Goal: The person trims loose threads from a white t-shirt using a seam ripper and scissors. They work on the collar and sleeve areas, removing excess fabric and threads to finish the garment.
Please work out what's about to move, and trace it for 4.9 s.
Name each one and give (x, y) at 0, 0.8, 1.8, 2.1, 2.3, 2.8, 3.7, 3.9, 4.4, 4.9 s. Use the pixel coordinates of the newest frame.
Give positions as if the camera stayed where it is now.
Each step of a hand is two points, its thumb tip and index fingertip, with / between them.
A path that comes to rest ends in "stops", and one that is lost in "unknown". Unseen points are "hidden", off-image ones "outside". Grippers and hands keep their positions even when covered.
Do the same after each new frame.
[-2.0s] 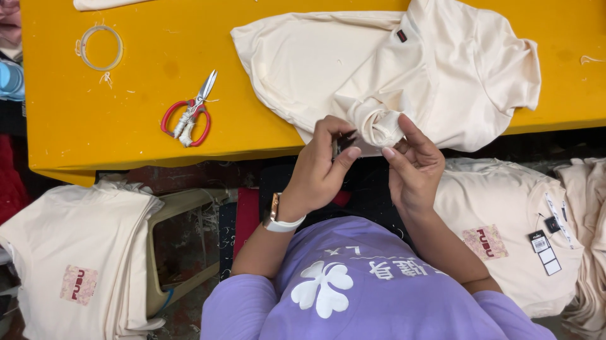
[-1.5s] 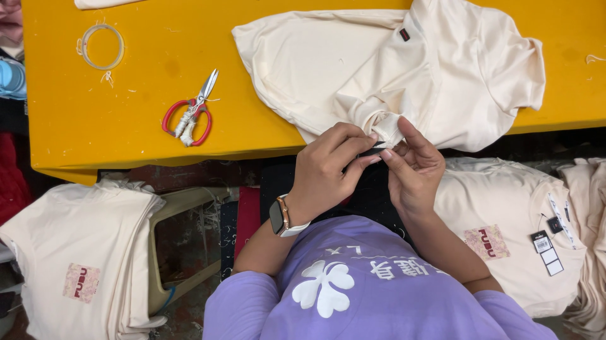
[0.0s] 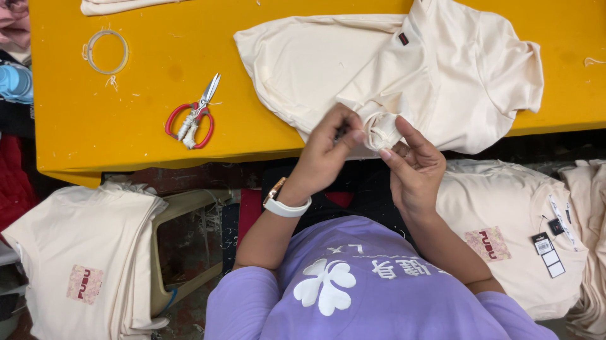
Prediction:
black thread snips: (342, 131) (365, 148) (346, 153) (336, 153) (360, 160) (365, 155) (355, 150) (346, 144) (351, 147) (347, 134)
left hand: (365, 131)/(363, 129) (373, 151)/(368, 143) (375, 158)/(364, 155) (368, 151)/(362, 145) (373, 152)/(379, 146) (364, 145)/(377, 142) (355, 147)/(368, 144) (364, 152)/(357, 127) (356, 156)/(360, 128) (360, 150)/(362, 119)

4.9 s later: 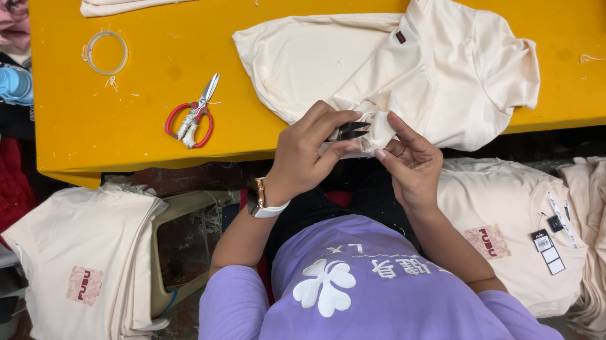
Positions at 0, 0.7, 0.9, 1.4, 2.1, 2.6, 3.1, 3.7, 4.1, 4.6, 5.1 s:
black thread snips: (346, 131) (347, 126) (344, 138) (362, 140) (343, 129) (352, 138) (356, 136) (339, 133) (354, 140) (362, 139) (351, 136)
left hand: (359, 146)/(360, 116) (350, 134)/(354, 123) (363, 144)/(360, 137) (369, 145)/(369, 137) (358, 136)/(354, 131) (366, 144)/(353, 140) (371, 138)/(369, 127) (349, 139)/(348, 125) (363, 143)/(350, 136) (370, 143)/(357, 133) (371, 138)/(364, 132)
right hand: (375, 155)/(392, 118) (378, 153)/(389, 116) (386, 148)/(398, 111) (383, 151)/(408, 114) (383, 149)/(410, 110) (384, 135)/(391, 125) (376, 141)/(399, 117) (376, 141)/(399, 109) (379, 141)/(403, 111) (376, 144)/(400, 114) (372, 145)/(408, 110)

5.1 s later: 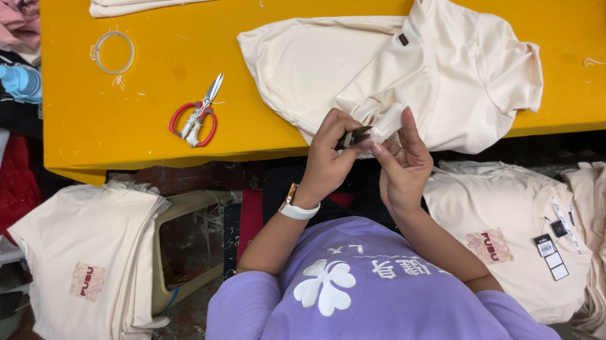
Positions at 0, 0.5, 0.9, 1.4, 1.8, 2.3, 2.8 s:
black thread snips: (352, 137) (371, 141) (340, 139) (338, 152) (276, 108) (211, 61) (194, 93)
left hand: (372, 139)/(365, 133) (362, 146)/(374, 126) (352, 133)/(354, 126) (354, 145)/(353, 137) (364, 153)/(356, 137) (226, 64)/(199, 58) (311, 75)/(294, 80)
right hand: (374, 147)/(409, 112) (385, 143)/(404, 113) (409, 133)/(399, 144) (406, 144)/(402, 155) (399, 148)/(395, 158) (532, 130)/(554, 131) (521, 124)/(525, 131)

